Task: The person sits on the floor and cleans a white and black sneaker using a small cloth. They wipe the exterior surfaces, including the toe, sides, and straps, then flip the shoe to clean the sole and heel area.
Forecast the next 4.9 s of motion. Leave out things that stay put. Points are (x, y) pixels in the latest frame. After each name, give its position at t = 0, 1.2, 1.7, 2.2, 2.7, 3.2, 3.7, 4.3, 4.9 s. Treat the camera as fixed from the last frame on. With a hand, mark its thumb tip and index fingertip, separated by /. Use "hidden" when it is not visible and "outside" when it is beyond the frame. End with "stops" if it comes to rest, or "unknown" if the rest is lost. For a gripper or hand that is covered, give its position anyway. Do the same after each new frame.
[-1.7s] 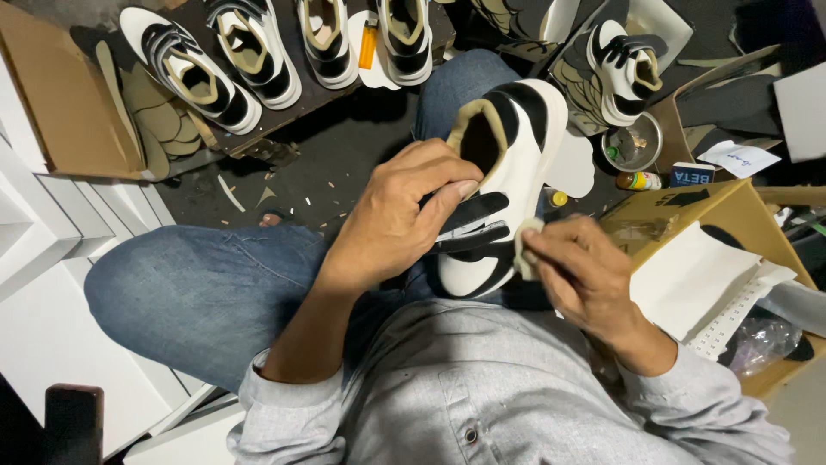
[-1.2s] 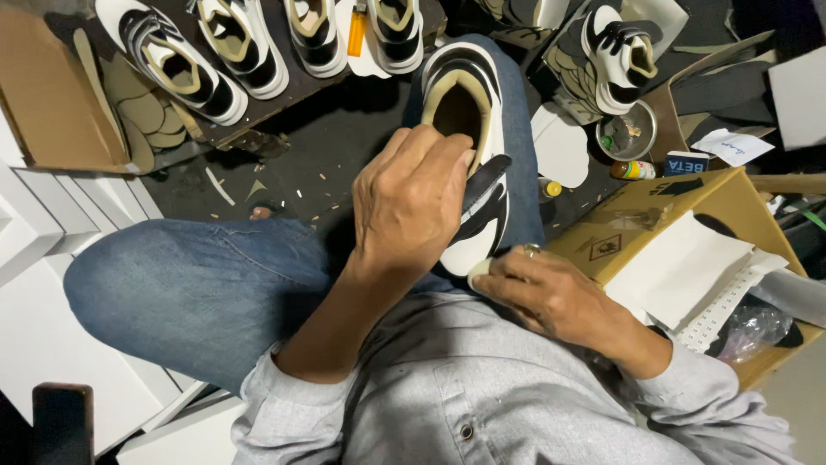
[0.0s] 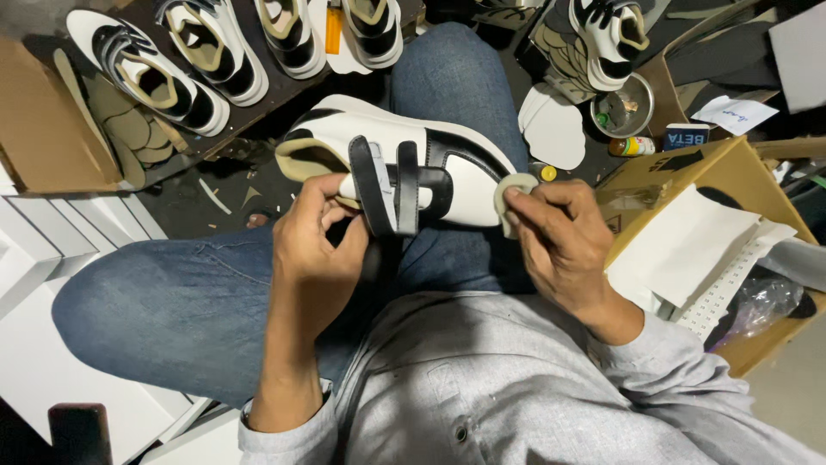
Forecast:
white and black strap sneaker: (403, 165) (456, 161) (473, 165) (505, 178) (496, 170) (489, 207) (493, 195) (482, 125) (488, 125)
small beige cloth: (514, 203) (448, 243) (482, 226) (486, 293) (501, 281) stops
left hand: (369, 221)/(364, 192) (378, 195)/(370, 193) (414, 224)/(413, 225) (480, 265)/(469, 308) (472, 262)/(459, 297) (495, 284)/(485, 293) (491, 267)/(481, 270) (439, 179)/(453, 145) (452, 199)/(463, 155)
right hand: (515, 215)/(511, 202) (463, 264)/(442, 262) (488, 231)/(488, 217) (491, 310)/(506, 306) (539, 205)/(515, 172) (495, 223)/(475, 192) (519, 180)/(515, 187) (534, 259)/(522, 249) (507, 179)/(538, 128)

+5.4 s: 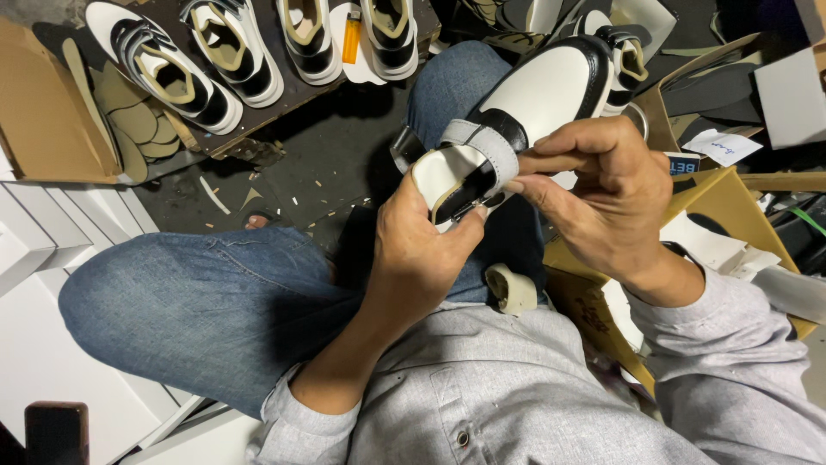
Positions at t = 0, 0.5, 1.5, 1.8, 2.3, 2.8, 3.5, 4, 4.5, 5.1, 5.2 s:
white and black strap sneaker: (510, 137) (511, 139) (516, 135) (518, 135) (520, 136) (513, 136) (525, 143) (528, 166) (527, 188) (528, 217) (528, 220)
left hand: (482, 216)/(464, 167) (484, 218)/(464, 174) (484, 221)/(471, 172) (484, 221)/(468, 173) (491, 220)/(466, 180) (485, 219)/(465, 179) (501, 231)/(478, 186) (498, 232)/(491, 237) (504, 264)/(490, 262) (510, 280)/(511, 298) (513, 282)/(515, 295)
right hand: (514, 190)/(552, 157) (514, 193)/(551, 159) (528, 198)/(568, 156) (531, 195)/(575, 156) (512, 200)/(543, 167) (526, 216)/(544, 207) (506, 228)/(527, 235) (588, 320)/(596, 320) (549, 246)/(565, 259) (531, 253)/(531, 189) (533, 255)/(524, 217)

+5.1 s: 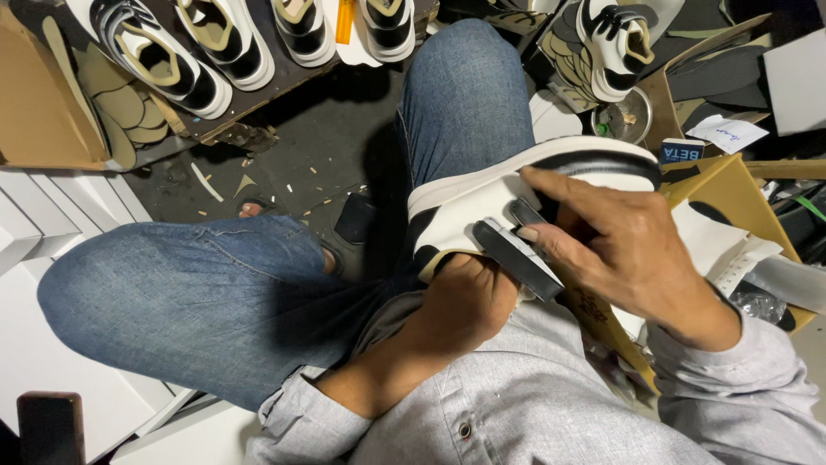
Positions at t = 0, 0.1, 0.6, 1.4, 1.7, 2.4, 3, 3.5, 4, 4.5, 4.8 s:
white and black strap sneaker: (527, 207) (526, 210) (527, 209) (522, 203) (523, 203) (529, 153) (523, 141) (530, 139) stops
left hand: (507, 272)/(508, 290) (511, 274)/(512, 287) (505, 273)/(505, 292) (502, 293)/(489, 302) (487, 276)/(487, 294) (453, 225)/(437, 254) (472, 239)/(472, 228) (489, 246)/(485, 223) (482, 245)/(482, 218) (486, 247)/(490, 226) (488, 247)/(495, 218)
right hand: (529, 245)/(531, 179) (532, 247)/(523, 207) (563, 232)/(565, 225) (517, 246)/(486, 213) (500, 259)/(478, 224) (594, 319)/(570, 314) (538, 251)/(539, 213) (517, 224)/(544, 183) (518, 233)/(537, 203) (534, 239)/(555, 196) (539, 237)/(559, 192)

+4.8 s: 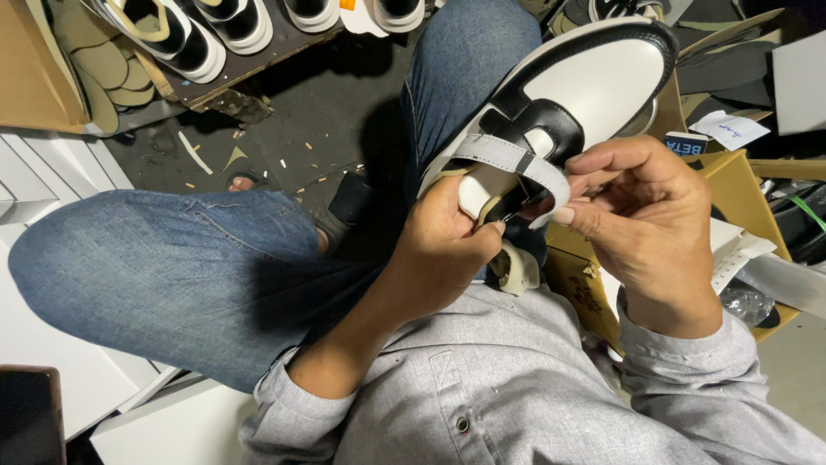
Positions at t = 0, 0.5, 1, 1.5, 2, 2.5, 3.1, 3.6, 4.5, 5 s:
white and black strap sneaker: (552, 119) (553, 121) (553, 120) (550, 123) (552, 124) (550, 119) (542, 130) (522, 161) (515, 175) (497, 169)
left hand: (499, 231)/(507, 200) (505, 233)/(509, 208) (503, 230)/(498, 211) (503, 231)/(496, 214) (501, 240)/(491, 222) (485, 235)/(475, 232) (490, 237)/(494, 234) (483, 259)/(484, 271) (482, 251)/(486, 241) (501, 236)/(468, 260)
right hand: (556, 221)/(581, 174) (555, 220)/(590, 174) (538, 222)/(563, 183) (531, 228)/(539, 220) (513, 239)/(520, 235) (583, 326)/(594, 332) (589, 250)/(612, 269) (530, 225)/(506, 236) (493, 228)/(490, 213) (496, 204)/(519, 148)

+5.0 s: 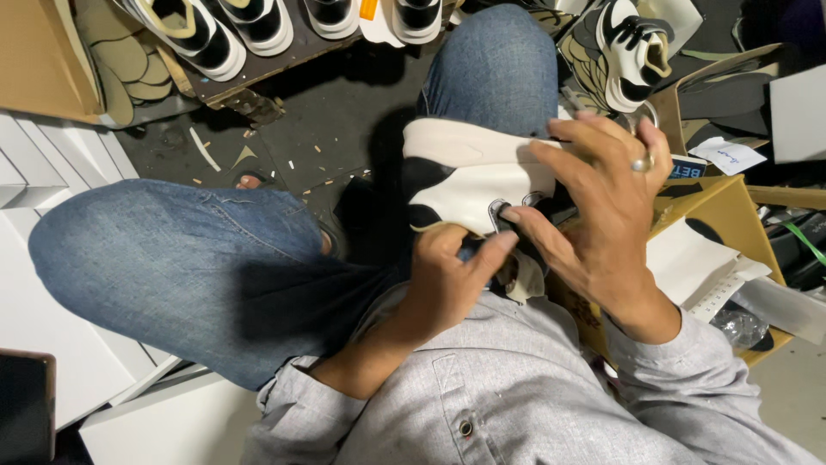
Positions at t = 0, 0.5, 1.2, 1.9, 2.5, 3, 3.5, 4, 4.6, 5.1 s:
white and black strap sneaker: (510, 178) (492, 167) (471, 183) (454, 167) (451, 170) (454, 175) stops
small beige cloth: (521, 278) (516, 264) (540, 162) (459, 189) (449, 190) (462, 169) (461, 162) (476, 188) (457, 199) (473, 190)
left hand: (511, 244)/(477, 266) (481, 203)/(476, 210) (445, 205)/(427, 218) (432, 191)/(427, 210) (441, 192)/(438, 211) (445, 202)/(440, 216) (444, 203)/(435, 228) (439, 204)/(429, 227) (432, 191)/(432, 219) (428, 192)/(423, 226)
right hand: (510, 212)/(534, 159) (507, 285)/(519, 243) (542, 167)/(564, 147) (477, 203)/(463, 180) (470, 212)/(451, 200) (476, 169)/(454, 165) (486, 169)/(456, 168) (491, 196)/(468, 200) (468, 205)/(456, 197) (481, 182)/(467, 179)

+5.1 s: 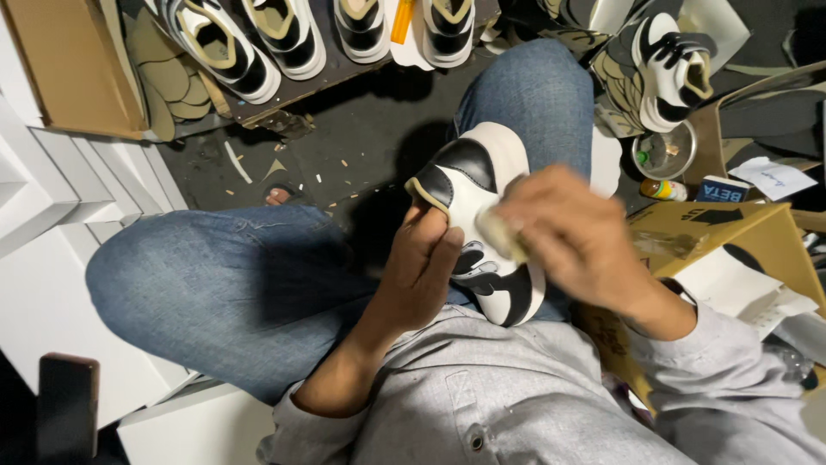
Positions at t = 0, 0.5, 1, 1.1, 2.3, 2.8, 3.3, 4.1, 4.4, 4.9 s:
white and black strap sneaker: (480, 222) (478, 225) (483, 230) (472, 222) (489, 217) (482, 215) (488, 213) (475, 230) (464, 235) (465, 230)
small beige cloth: (501, 234) (540, 223) (550, 224) (592, 191) (527, 273) (683, 198) (591, 211) (620, 184) (653, 197) (649, 200)
clear bottle with yellow cap: (593, 208) (593, 208) (593, 208) (593, 208) (593, 208) (593, 208) (584, 209) (606, 160) (642, 146) (641, 158)
left hand: (455, 234)/(449, 265) (448, 235)/(464, 242) (456, 226)/(469, 235) (442, 233)/(444, 247) (504, 246)/(501, 252) (497, 247)/(494, 247) (488, 239)/(485, 216) (435, 232)/(396, 181) (431, 223)/(399, 167) (437, 225)/(395, 172)
right hand: (509, 226)/(495, 222) (528, 219)/(530, 200) (554, 203)/(541, 200) (570, 198)/(594, 162) (537, 283)/(545, 279) (679, 192)/(683, 188) (586, 223)/(585, 214) (607, 181)/(628, 179) (686, 175)/(675, 177) (683, 189)/(679, 191)

